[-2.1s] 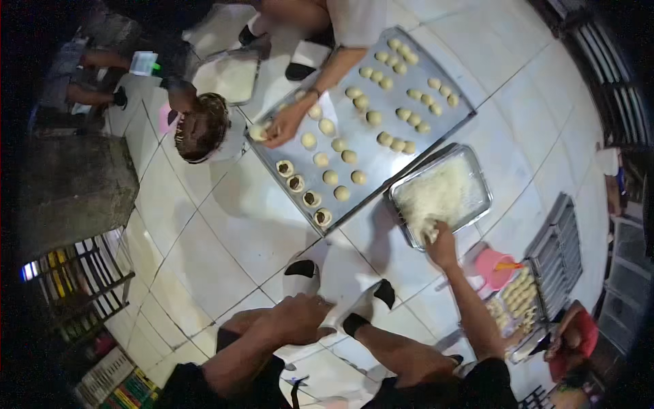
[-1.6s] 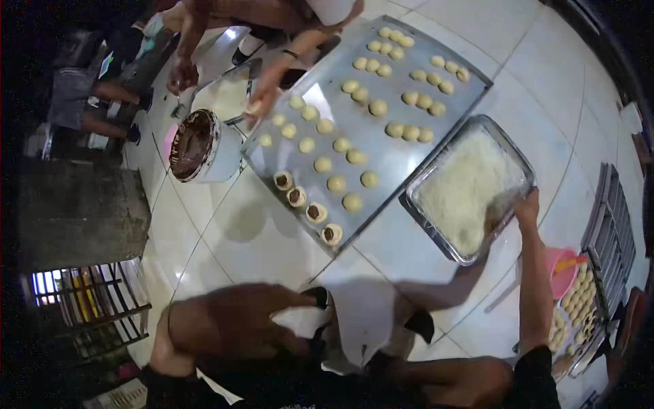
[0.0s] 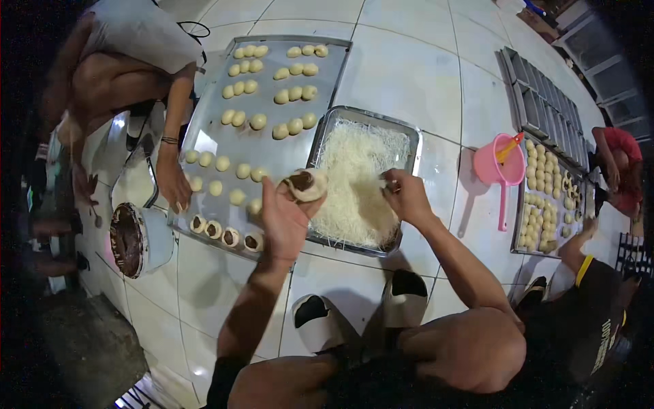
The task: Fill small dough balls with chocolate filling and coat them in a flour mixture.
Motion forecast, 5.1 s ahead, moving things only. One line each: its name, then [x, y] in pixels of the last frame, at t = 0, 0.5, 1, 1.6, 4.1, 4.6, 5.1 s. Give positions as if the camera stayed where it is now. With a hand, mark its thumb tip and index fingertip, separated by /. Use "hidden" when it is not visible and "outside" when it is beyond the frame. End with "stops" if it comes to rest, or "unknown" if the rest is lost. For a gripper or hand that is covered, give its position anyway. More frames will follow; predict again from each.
chocolate-filled dough ball: [306, 185] [332, 189] [344, 200] [339, 213] [276, 222] stops
chocolate-filled dough ball: [252, 242] [252, 242] [252, 242] [252, 242] [252, 242] [252, 242] [232, 223]
left hand: [264, 178]/[301, 172] [335, 192]/[333, 185] [330, 208]/[334, 182] [331, 229]/[316, 189] [277, 239]/[264, 221] [253, 253]/[242, 250] [242, 229]/[235, 219]
right hand: [385, 196]/[381, 189] [344, 198]/[343, 183] [354, 212]/[347, 192] [349, 212]/[341, 204] unknown

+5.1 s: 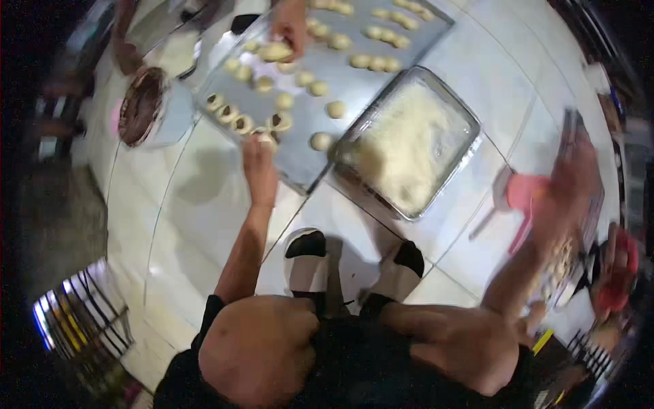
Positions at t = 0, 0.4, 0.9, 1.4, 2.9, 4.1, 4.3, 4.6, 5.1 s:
chocolate-filled dough ball: [266, 138] [334, 132] [374, 143] [375, 143] [367, 158] [297, 156] stops
chocolate-filled dough ball: hidden hidden hidden [304, 130] [304, 130] [304, 130] [290, 130] [348, 138] [379, 144]
left hand: [272, 147]/[270, 135] [313, 123]/[333, 121] [362, 130]/[372, 134] [368, 146]/[373, 129] [356, 162]/[362, 139] [296, 146]/[294, 145] [285, 134]/[289, 128] [335, 127]/[348, 122] [375, 150]/[384, 135]
right hand: [500, 171]/[507, 145] [398, 168]/[395, 162] [402, 157]/[398, 147] [386, 163]/[386, 150] [379, 163]/[378, 156] [409, 165]/[408, 153] [415, 152]/[418, 139] [408, 159]/[406, 150] [387, 165]/[385, 144]

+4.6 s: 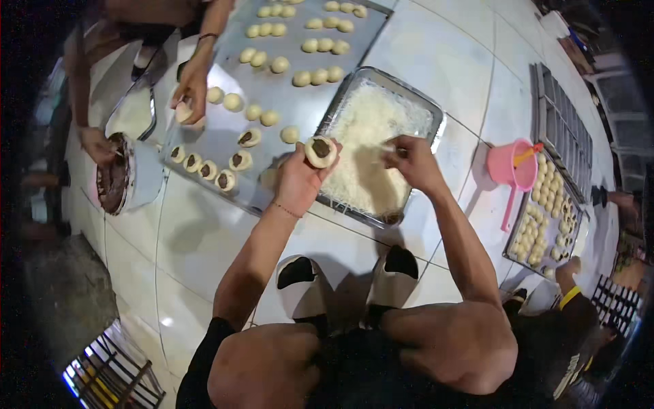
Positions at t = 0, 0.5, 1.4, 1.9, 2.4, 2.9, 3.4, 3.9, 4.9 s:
chocolate-filled dough ball: [321, 151] [355, 152] [336, 160] [341, 171] [311, 201] [272, 162] stops
chocolate-filled dough ball: [240, 161] [240, 161] [240, 161] [240, 161] [240, 161] [240, 161] [234, 159] [351, 156] [346, 162]
left hand: [306, 142]/[318, 134] [352, 159]/[359, 141] [336, 168]/[321, 133] [327, 172]/[329, 154] [305, 193]/[312, 183] [263, 172]/[262, 163] [232, 165]/[229, 154] [335, 154]/[342, 147] [332, 169]/[318, 135]
right hand: [388, 161]/[385, 152] [368, 173]/[361, 150] [355, 172]/[351, 160] [358, 174]/[356, 172] [337, 217]/[327, 208] [380, 166]/[374, 155] [403, 157]/[400, 151] [364, 161]/[358, 149] [348, 174]/[342, 166]

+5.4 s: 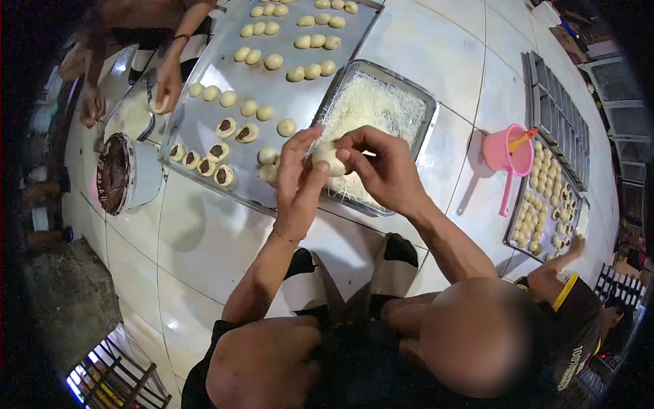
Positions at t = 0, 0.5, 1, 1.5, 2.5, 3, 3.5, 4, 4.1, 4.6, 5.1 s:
chocolate-filled dough ball: [329, 160] [316, 181] [256, 167] stops
chocolate-filled dough ball: [246, 133] [246, 133] [246, 133] [241, 129] [347, 145] [337, 142] [330, 155] [340, 152] [336, 157] [263, 146] [255, 146]
left hand: [314, 157]/[315, 134] [308, 176]/[320, 171] [261, 168]/[253, 158] [247, 138]/[239, 129] [336, 155]/[337, 132] [326, 152]/[310, 109] [322, 153]/[316, 127] [326, 158]/[328, 140] [331, 160]/[335, 144] [269, 152]/[266, 136] [222, 189]/[205, 184]
right hand: [341, 161]/[340, 152] [332, 185]/[325, 179] [368, 136]/[365, 125] [377, 153]/[375, 145] [362, 153]/[362, 135] [352, 155]/[346, 143] [346, 157]/[341, 146] [357, 151]/[349, 144] [351, 155]/[344, 147] [336, 171]/[327, 155] [376, 152]/[373, 136]

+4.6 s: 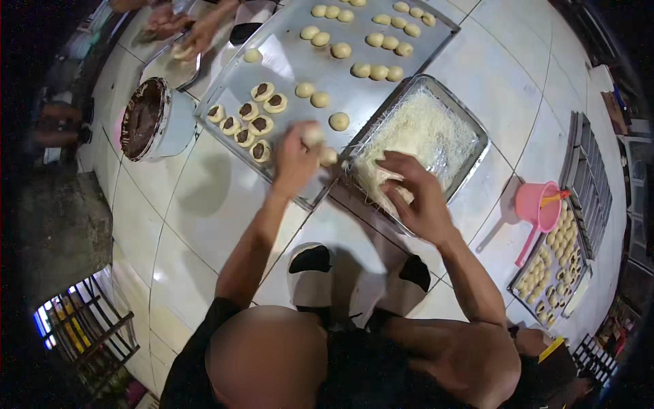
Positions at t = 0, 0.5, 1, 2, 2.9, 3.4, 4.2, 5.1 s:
chocolate-filled dough ball: [260, 151] [260, 151] [272, 133] [388, 161] [384, 164] [375, 177] [376, 115] [320, 129]
left hand: [314, 143]/[316, 125] [253, 166]/[237, 156] [264, 138]/[262, 124] [378, 165]/[394, 138] [377, 166]/[372, 130] [363, 171]/[375, 166] [326, 115]/[329, 99] [261, 139]/[259, 144]
right hand: [384, 184]/[382, 166] [418, 172]/[419, 155] [434, 175]/[432, 167] [394, 169]/[390, 158] [397, 174]/[396, 163] [387, 181]/[385, 176] [383, 111]/[377, 111] [420, 177]/[418, 170]

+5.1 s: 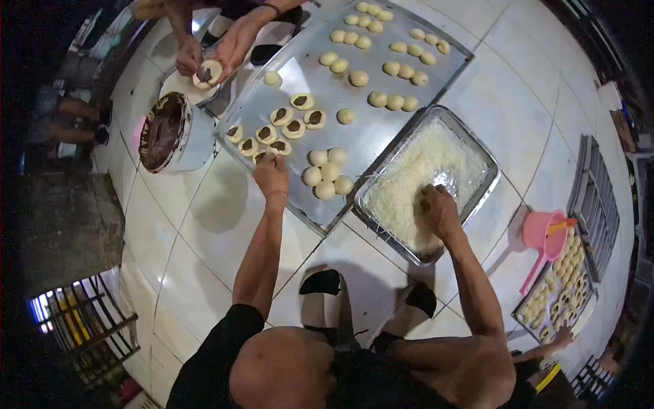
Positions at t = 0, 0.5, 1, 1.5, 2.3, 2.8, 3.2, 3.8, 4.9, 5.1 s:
chocolate-filled dough ball: [263, 158] [281, 162] [259, 166] [258, 202] [394, 175] [401, 193] [397, 192] [402, 207] [355, 169] [340, 167]
left hand: [276, 160]/[274, 164] [264, 169]/[267, 161] [245, 164]/[255, 155] [246, 195]/[252, 186] [392, 178]/[396, 163] [393, 195]/[405, 167] [380, 198]/[383, 158] [387, 203]/[390, 176] [325, 189]/[337, 188] [276, 186]/[264, 176]
right hand: [431, 205]/[430, 197] [451, 207]/[448, 196] [449, 200]/[448, 188] [445, 200]/[443, 190] [403, 191]/[401, 179] [414, 197]/[409, 188] [408, 204]/[407, 192] [410, 212]/[407, 204] [367, 178]/[365, 169] [349, 175]/[347, 166]

